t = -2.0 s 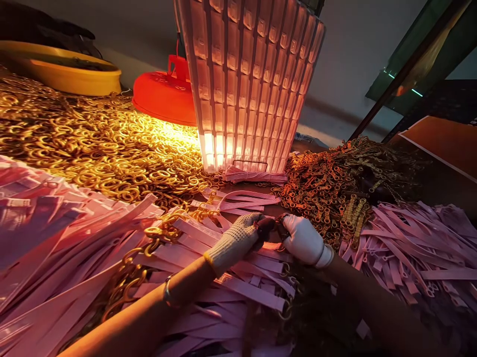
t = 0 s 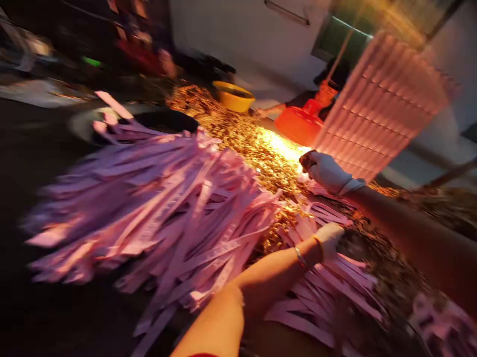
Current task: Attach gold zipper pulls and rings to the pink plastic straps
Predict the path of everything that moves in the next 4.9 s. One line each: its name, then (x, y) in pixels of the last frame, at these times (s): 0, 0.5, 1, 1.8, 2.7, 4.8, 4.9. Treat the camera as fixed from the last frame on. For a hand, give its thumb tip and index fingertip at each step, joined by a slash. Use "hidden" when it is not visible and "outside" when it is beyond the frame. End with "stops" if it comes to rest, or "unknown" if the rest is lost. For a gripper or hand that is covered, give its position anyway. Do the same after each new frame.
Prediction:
gold zipper pull: (317, 180) (363, 231) (372, 238) (366, 242) (353, 244) hidden hidden

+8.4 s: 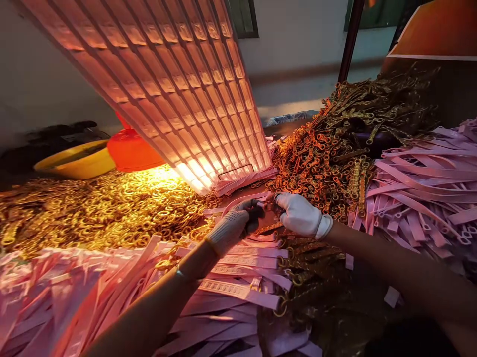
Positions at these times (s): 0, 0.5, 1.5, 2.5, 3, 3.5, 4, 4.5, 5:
gold zipper pull: (271, 205) (252, 243) (257, 248) (281, 254) hidden hidden hidden hidden hidden
pink plastic strap: (242, 201) (221, 225) (222, 225) (236, 227) hidden hidden hidden hidden hidden
left hand: (264, 210)/(261, 207) (247, 240)/(237, 255) (256, 250)/(255, 265) (218, 254)/(227, 247) (224, 262)/(238, 241) (246, 250)/(239, 224) (240, 238)/(240, 217) (259, 222)/(260, 212) (281, 206)/(283, 203)
right hand: (279, 212)/(272, 209) (259, 244)/(259, 242) (265, 254)/(266, 249) (261, 234)/(259, 231) (263, 223)/(250, 219) (240, 250)/(238, 237) (252, 224)/(245, 220) (265, 231)/(269, 225) (288, 190)/(285, 187)

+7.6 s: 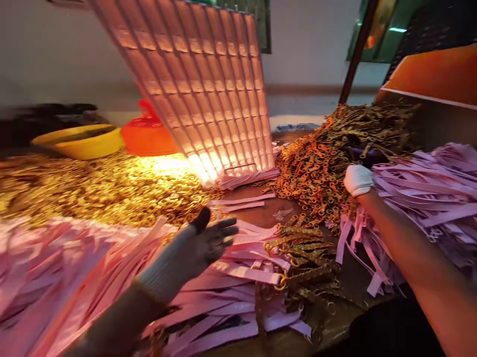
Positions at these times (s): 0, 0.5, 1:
left hand: (219, 215)/(233, 224) (247, 230)/(247, 220) (263, 237)/(258, 205)

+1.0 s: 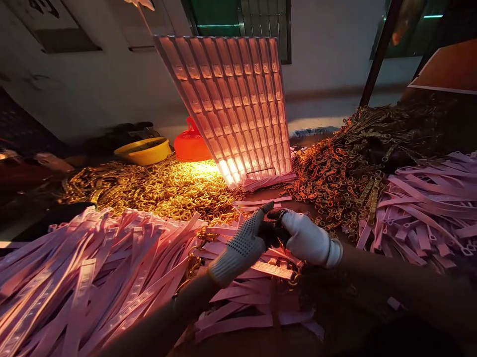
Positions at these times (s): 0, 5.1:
right hand: (276, 235)/(264, 221) (350, 192)/(352, 195)

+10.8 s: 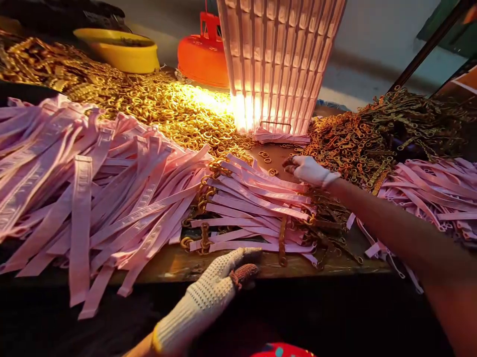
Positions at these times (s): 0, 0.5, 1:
left hand: (258, 264)/(263, 254) (288, 254)/(281, 247) (311, 258)/(308, 241)

